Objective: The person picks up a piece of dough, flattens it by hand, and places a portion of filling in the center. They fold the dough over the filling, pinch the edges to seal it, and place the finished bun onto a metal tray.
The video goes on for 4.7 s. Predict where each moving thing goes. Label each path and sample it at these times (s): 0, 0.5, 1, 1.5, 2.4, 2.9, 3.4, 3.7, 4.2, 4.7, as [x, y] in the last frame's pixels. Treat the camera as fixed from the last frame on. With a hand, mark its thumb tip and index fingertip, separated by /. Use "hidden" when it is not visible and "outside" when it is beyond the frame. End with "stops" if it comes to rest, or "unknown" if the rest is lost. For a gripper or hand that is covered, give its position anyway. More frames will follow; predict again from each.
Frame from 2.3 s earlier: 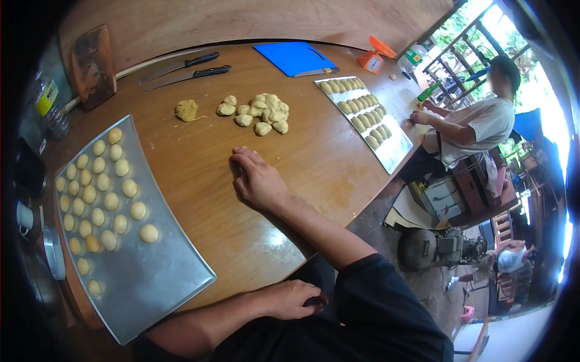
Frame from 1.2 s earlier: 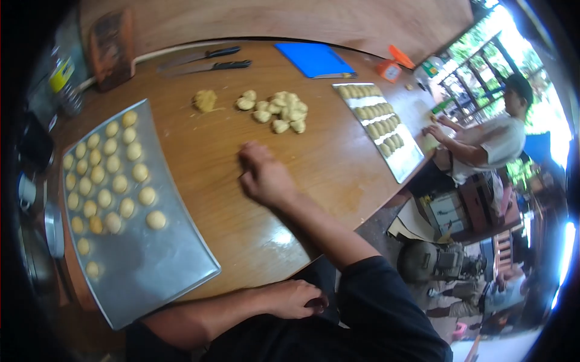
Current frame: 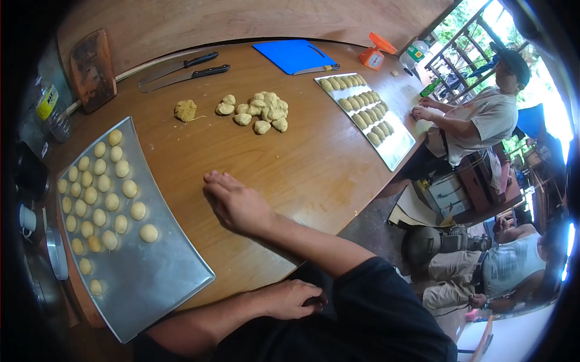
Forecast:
left hand: [320, 309]/[323, 300] [321, 309]/[323, 303] [316, 308]/[318, 303] [315, 308]/[319, 303] [315, 275]/[322, 275] [318, 286]/[324, 284] stops
right hand: [217, 202]/[211, 186] [233, 203]/[226, 184] [227, 181]/[217, 167] [222, 189]/[212, 172] [219, 190]/[210, 171] [223, 202]/[213, 186] [232, 180]/[228, 168] [239, 187]/[233, 178] [220, 181]/[214, 167] [233, 199]/[229, 190]

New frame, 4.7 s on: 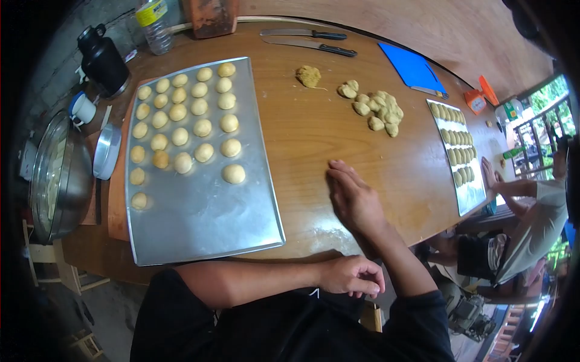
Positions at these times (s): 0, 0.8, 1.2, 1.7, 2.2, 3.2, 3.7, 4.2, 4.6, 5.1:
round dough bun: hidden hidden hidden hidden hidden hidden hidden [346, 175] [346, 175] [354, 186]
left hand: [378, 291]/[379, 293] [378, 292]/[378, 293] [378, 292]/[379, 294] [378, 290]/[379, 292] [377, 294]/[378, 296] [378, 293]/[379, 294] [377, 291]/[378, 293] [378, 292]/[378, 294] [357, 201]/[365, 179] [358, 198]/[366, 185]
right hand: [336, 179]/[335, 169] [340, 176]/[340, 164] [341, 170]/[341, 156] [327, 163]/[325, 144] [333, 190]/[330, 173] [332, 155]/[331, 142] [332, 174]/[327, 159] [393, 150]/[386, 140] [426, 122]/[415, 117] [401, 128]/[394, 126]

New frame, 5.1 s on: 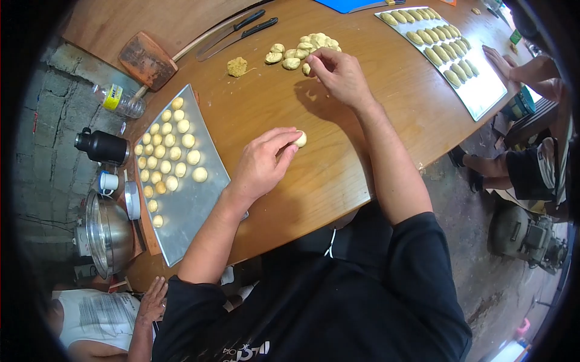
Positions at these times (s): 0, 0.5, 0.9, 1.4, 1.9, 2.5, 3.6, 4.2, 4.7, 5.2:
round dough bun: [299, 138] hidden hidden hidden hidden hidden hidden hidden [284, 136] [284, 136]
left hand: [293, 150]/[298, 133] [327, 238]/[341, 236] [333, 242]/[346, 240] [331, 245]/[343, 244] [333, 246]/[343, 245] [332, 250]/[341, 247] [329, 250]/[337, 248] [331, 249]/[339, 247] [285, 178]/[290, 161] [280, 147]/[274, 121]
right hand: [307, 60]/[309, 61] [277, 130]/[277, 117] [273, 145]/[267, 132] [284, 138]/[279, 126] [266, 141]/[258, 125] [282, 127]/[278, 113] [267, 121]/[265, 108] [272, 138]/[266, 126] [306, 39]/[304, 33] [313, 51]/[311, 42]

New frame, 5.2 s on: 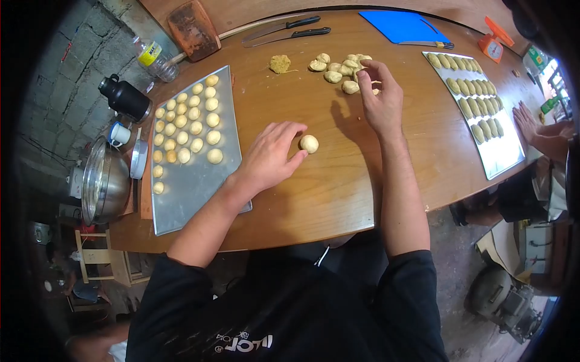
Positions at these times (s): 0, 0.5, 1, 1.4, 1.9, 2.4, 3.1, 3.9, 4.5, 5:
round dough bun: [309, 144] [308, 154] [180, 181] [168, 180] stops
pale dough piece: [317, 66] [317, 66] [317, 66] [317, 66] [317, 66] [317, 66] [311, 77] [262, 124] [262, 124] [237, 135]
left hand: [302, 153]/[304, 127] [313, 164]/[315, 142] [191, 188]/[182, 168] [172, 186]/[162, 173] [169, 190]/[163, 174] [285, 107]/[283, 82] [317, 79]/[314, 71] [245, 134]/[245, 116] [248, 134]/[239, 111] [212, 135]/[222, 127]
right hand: [361, 73]/[361, 63] [354, 78]/[355, 69] [355, 75]/[353, 68] [358, 76]/[355, 69] [357, 77]/[356, 70] [350, 73]/[351, 65] [324, 83]/[326, 66] [308, 48]/[310, 38] [255, 133]/[257, 122] [233, 134]/[240, 128]

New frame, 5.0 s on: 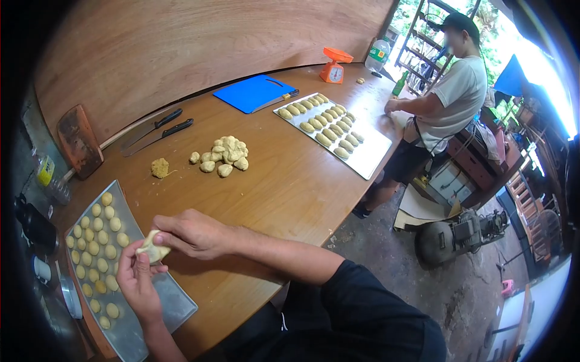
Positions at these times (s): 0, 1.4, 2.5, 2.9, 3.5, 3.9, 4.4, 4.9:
pale dough piece: [154, 247] [156, 254] [180, 242] [168, 248] [169, 246] [173, 251] [174, 255] [162, 255]
left hand: [140, 252]/[144, 243] [140, 248]/[150, 247] [167, 248]/[168, 240] [172, 254]/[165, 238] [154, 243]/[146, 229] [167, 255]/[160, 244] [162, 255]/[164, 255] [155, 256]/[149, 241]
right hand: [158, 245]/[160, 238] [166, 250]/[165, 240] [167, 228]/[169, 234] [170, 239]/[168, 234] [168, 242]/[166, 233] [168, 245]/[168, 238] [170, 249]/[174, 245] [167, 231]/[162, 218]

